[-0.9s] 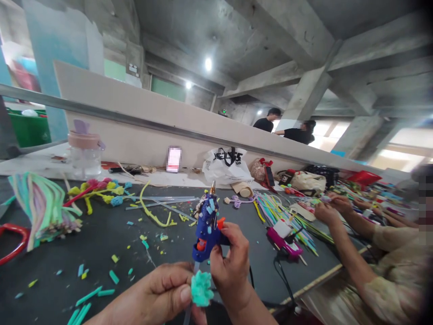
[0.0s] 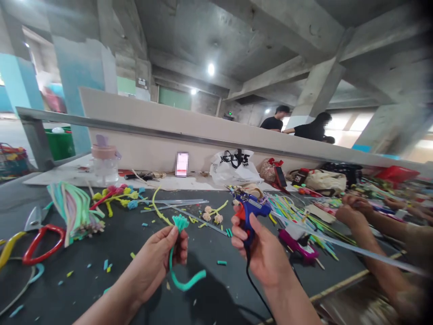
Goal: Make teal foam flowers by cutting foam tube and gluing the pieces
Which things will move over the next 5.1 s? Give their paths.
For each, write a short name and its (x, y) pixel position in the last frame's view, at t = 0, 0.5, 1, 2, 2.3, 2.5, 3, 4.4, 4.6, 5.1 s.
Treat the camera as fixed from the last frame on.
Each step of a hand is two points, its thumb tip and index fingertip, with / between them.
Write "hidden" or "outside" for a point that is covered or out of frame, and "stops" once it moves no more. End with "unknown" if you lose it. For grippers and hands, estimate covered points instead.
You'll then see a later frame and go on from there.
teal foam flower with stem: (180, 223) (171, 217) (169, 215) (171, 216) (171, 216) (171, 217) (165, 213) (203, 264) (201, 261) (189, 245)
blue hot glue gun: (250, 208) (212, 243) (209, 246) (215, 241) (211, 243) (210, 242) (214, 220) (211, 234) stops
left hand: (182, 228)/(185, 238) (175, 221)/(177, 229) (171, 219)/(171, 234) (170, 222)/(171, 236) (170, 221)/(170, 235) (172, 222)/(172, 237) (168, 217)/(170, 227) (195, 265)/(203, 268) (194, 263)/(201, 269) (191, 252)/(193, 255)
right hand: (250, 214)/(237, 210) (201, 262)/(198, 250) (202, 263)/(193, 261) (210, 255)/(196, 252) (206, 259)/(193, 257) (204, 254)/(194, 254) (213, 233)/(214, 225) (203, 273)/(200, 249) (200, 273)/(199, 249) (197, 270)/(197, 234)

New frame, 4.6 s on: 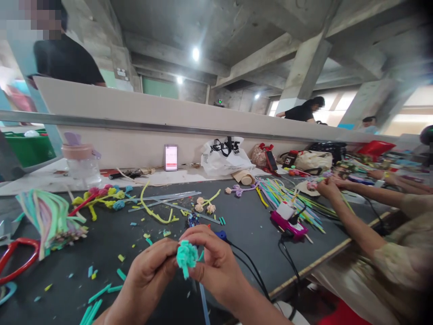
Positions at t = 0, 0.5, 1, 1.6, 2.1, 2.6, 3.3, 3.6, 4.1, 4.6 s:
teal foam flower with stem: (187, 256) (175, 240) (177, 227) (188, 244) (189, 246) (186, 246) (188, 247) (184, 243) (186, 245) (183, 244)
left hand: (182, 258)/(188, 264) (177, 248)/(181, 249) (175, 234)/(177, 250) (185, 251)/(185, 268) (186, 251)/(191, 271) (185, 250)/(186, 270) (185, 254)/(181, 279) (186, 254)/(188, 255) (189, 261)/(189, 268) (185, 253)/(183, 270)
right hand: (184, 270)/(183, 245) (181, 267)/(182, 228) (213, 234)/(217, 256) (197, 247)/(198, 247) (195, 249)/(199, 248) (193, 251)/(197, 251) (198, 255)/(195, 251) (198, 248)/(188, 235) (186, 252)/(180, 244) (185, 251)/(177, 248)

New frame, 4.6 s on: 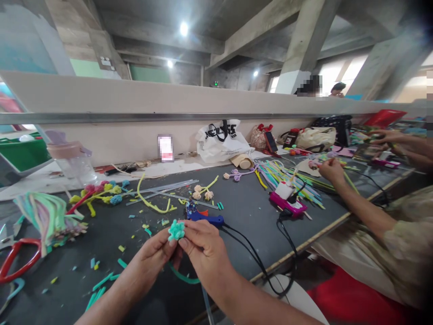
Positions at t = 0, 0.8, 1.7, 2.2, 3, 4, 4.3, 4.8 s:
teal foam flower with stem: (177, 231) (178, 231) (180, 234) (181, 233) (174, 232) (183, 228) stops
left hand: (179, 239)/(179, 255) (177, 242)/(185, 255) (183, 242)/(184, 258) (178, 242)/(182, 258) (169, 242)/(165, 261) (180, 238)/(186, 247) (178, 240)/(173, 235) (178, 235)/(177, 240)
right hand: (178, 238)/(170, 236) (188, 236)/(197, 238) (190, 240)/(191, 245) (187, 239)/(184, 228) (193, 225)/(189, 228) (182, 237)/(171, 236) (183, 236)/(181, 242) (182, 239)/(176, 244)

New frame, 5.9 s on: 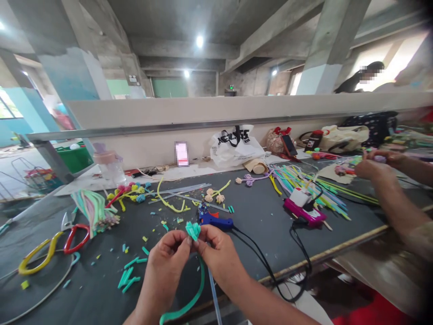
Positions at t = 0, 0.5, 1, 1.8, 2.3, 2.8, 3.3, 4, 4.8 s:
teal foam flower with stem: (194, 231) (187, 241) (182, 252) (178, 258) (181, 259) (181, 256) (174, 256) (171, 249) (168, 245)
left hand: (192, 237)/(191, 242) (187, 245)/(183, 255) (182, 258)/(170, 260) (179, 264)/(170, 264) (179, 268)/(168, 277) (174, 269)/(180, 247) (174, 262)/(184, 255) (180, 258)/(186, 251) (175, 253)/(178, 248)
right hand: (190, 240)/(191, 241) (181, 250)/(181, 253) (178, 269)/(180, 260) (176, 273)/(179, 267) (179, 274)/(175, 272) (178, 264)/(173, 274) (182, 258)/(176, 284) (184, 246)/(175, 270) (183, 248)/(186, 256)

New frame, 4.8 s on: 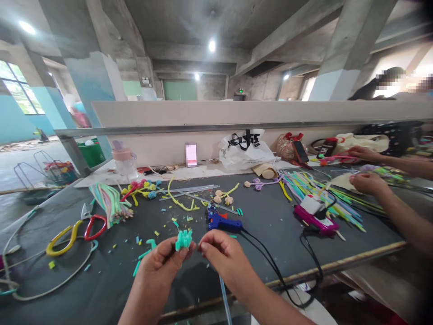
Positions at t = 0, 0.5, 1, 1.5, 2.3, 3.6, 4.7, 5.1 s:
teal foam flower with stem: (183, 240) (210, 222) (210, 218) (210, 222) (206, 214) (211, 217) (200, 212) (207, 219)
left hand: (191, 248)/(192, 243) (207, 225)/(212, 228) (210, 224)/(215, 223) (208, 223)/(205, 234) (202, 213)/(202, 227) (208, 219)/(202, 232) (201, 216)/(200, 222) (204, 221)/(209, 219)
right hand: (198, 244)/(200, 252) (210, 230)/(210, 208) (212, 216)/(211, 215) (212, 223)/(209, 221) (223, 222)/(217, 218) (220, 216)/(218, 223) (224, 227)/(215, 212) (210, 227)/(211, 211)

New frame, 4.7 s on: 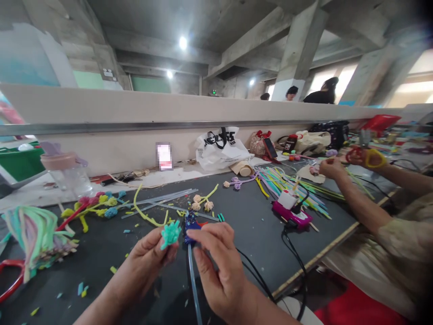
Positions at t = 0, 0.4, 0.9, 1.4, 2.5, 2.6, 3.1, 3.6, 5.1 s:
teal foam flower with stem: (170, 234) (180, 242) (187, 240) (171, 222) (152, 225) (154, 225) (154, 225) (155, 224) (122, 210)
blue hot glue gun: (192, 228) (192, 228) (192, 228) (192, 228) (221, 211) (217, 228) (209, 246) (205, 244) (201, 243)
left hand: (171, 241)/(172, 247) (175, 248)/(184, 240) (181, 242)/(188, 259) (167, 227)/(166, 238) (149, 232)/(149, 243) (149, 231)/(151, 239) (148, 228)/(150, 239) (149, 228)/(152, 239) (119, 217)/(129, 232)
right hand: (202, 251)/(189, 235) (185, 254)/(186, 229) (190, 246)/(189, 233) (205, 229)/(204, 210) (211, 216)/(205, 217) (204, 240)/(197, 239) (198, 266)/(199, 239) (193, 266)/(195, 261) (212, 262)/(204, 236)

